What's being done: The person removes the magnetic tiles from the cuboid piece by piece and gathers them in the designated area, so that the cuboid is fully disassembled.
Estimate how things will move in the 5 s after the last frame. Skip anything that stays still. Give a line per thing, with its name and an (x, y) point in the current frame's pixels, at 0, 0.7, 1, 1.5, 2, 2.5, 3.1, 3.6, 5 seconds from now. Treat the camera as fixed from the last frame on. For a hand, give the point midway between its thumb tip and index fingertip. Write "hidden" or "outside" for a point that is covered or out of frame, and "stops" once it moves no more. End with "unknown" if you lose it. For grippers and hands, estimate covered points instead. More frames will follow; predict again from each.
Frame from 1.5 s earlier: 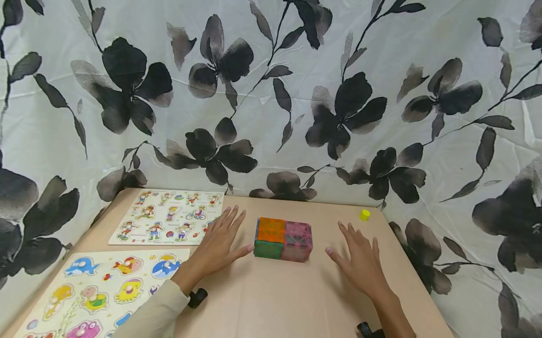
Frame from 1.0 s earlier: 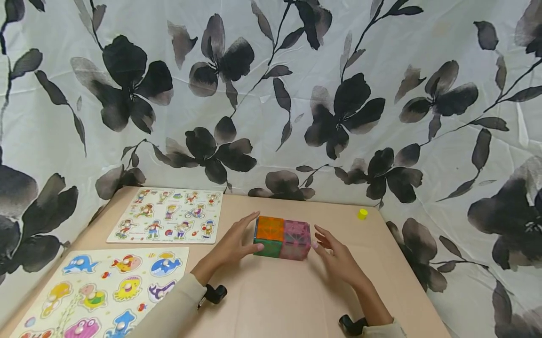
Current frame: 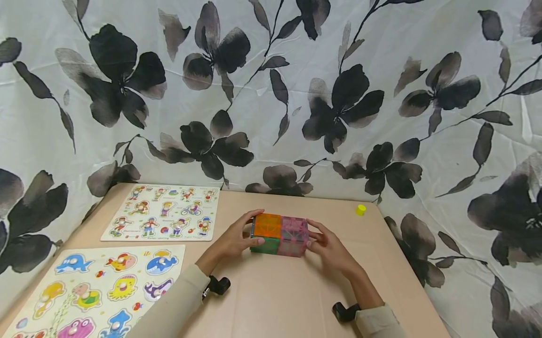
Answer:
pink square magnetic tile: (307, 236) (310, 238) (313, 239) (322, 227) (321, 221) (317, 221) stops
pink square magnetic tile: (295, 228) (295, 228) (295, 228) (295, 228) (295, 228) (295, 228) (295, 228) (293, 228) (319, 215)
right hand: (304, 232) (313, 236) (317, 240) (332, 228) (330, 221) (327, 223) (313, 227) (299, 233) (328, 217)

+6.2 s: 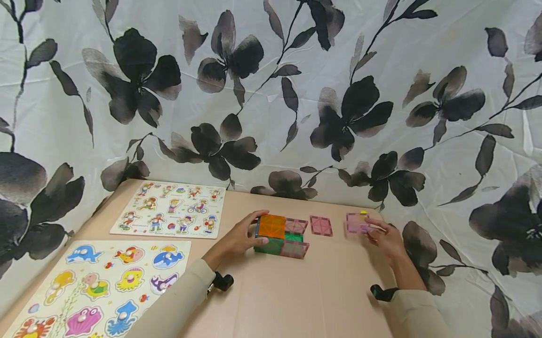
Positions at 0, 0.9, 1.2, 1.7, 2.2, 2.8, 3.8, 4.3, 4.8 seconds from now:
pink square magnetic tile: (358, 223) (351, 231) stops
pink square magnetic tile: (295, 250) (295, 250) (295, 250) (295, 250) (295, 250) (294, 249) (306, 247) (328, 238) (348, 231)
right hand: (368, 226) (364, 232) (360, 227) (334, 229) (311, 246) (300, 252) (315, 250) (339, 242) (359, 237)

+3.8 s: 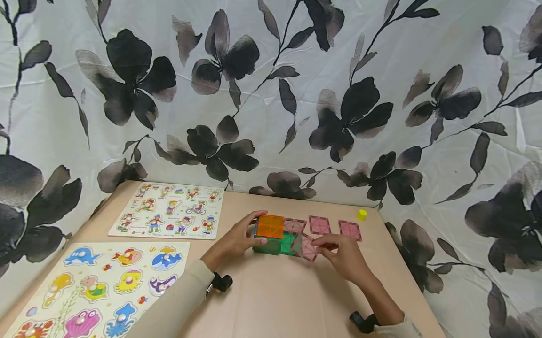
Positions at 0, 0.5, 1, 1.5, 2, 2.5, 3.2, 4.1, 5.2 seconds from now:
pink square magnetic tile: (305, 247) (327, 238) (347, 231) (361, 226) (373, 228) (379, 231) stops
right hand: (314, 250) (337, 242) (358, 236) (373, 231) (384, 232) (390, 235) (388, 235) (363, 225) (302, 228)

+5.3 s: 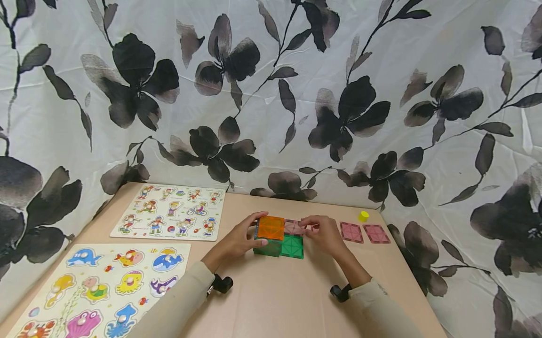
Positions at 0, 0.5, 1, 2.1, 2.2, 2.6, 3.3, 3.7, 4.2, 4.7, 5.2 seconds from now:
pink square magnetic tile: (295, 227) (295, 228) (295, 227) (320, 237) (320, 240) (326, 250) (324, 253) stops
right hand: (301, 229) (300, 228) (302, 227) (327, 230) (328, 232) (333, 240) (332, 244) (330, 238) (306, 238) (291, 245) (291, 250)

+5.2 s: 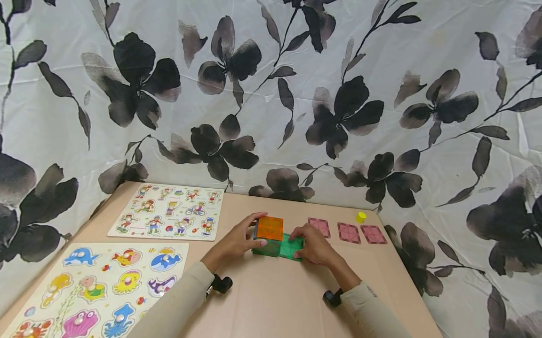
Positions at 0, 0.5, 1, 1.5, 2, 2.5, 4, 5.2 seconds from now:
green square magnetic tile: (291, 247) (294, 252) (306, 250) (326, 243) (343, 247) (356, 253) (354, 259) (354, 259)
right hand: (289, 251) (298, 250) (314, 247) (334, 245) (352, 248) (364, 256) (331, 242) (278, 236)

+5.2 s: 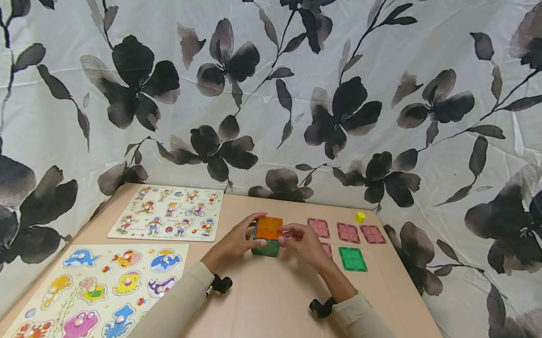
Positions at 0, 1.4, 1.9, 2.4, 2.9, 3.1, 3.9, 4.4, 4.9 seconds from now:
orange square magnetic tile: (269, 228) (269, 222) (284, 217) (307, 217) (327, 222) (334, 224) (363, 234) (374, 246) (381, 257)
right hand: (277, 237) (276, 227) (292, 224) (315, 225) (336, 230) (345, 232) (375, 242) (387, 252) (395, 262)

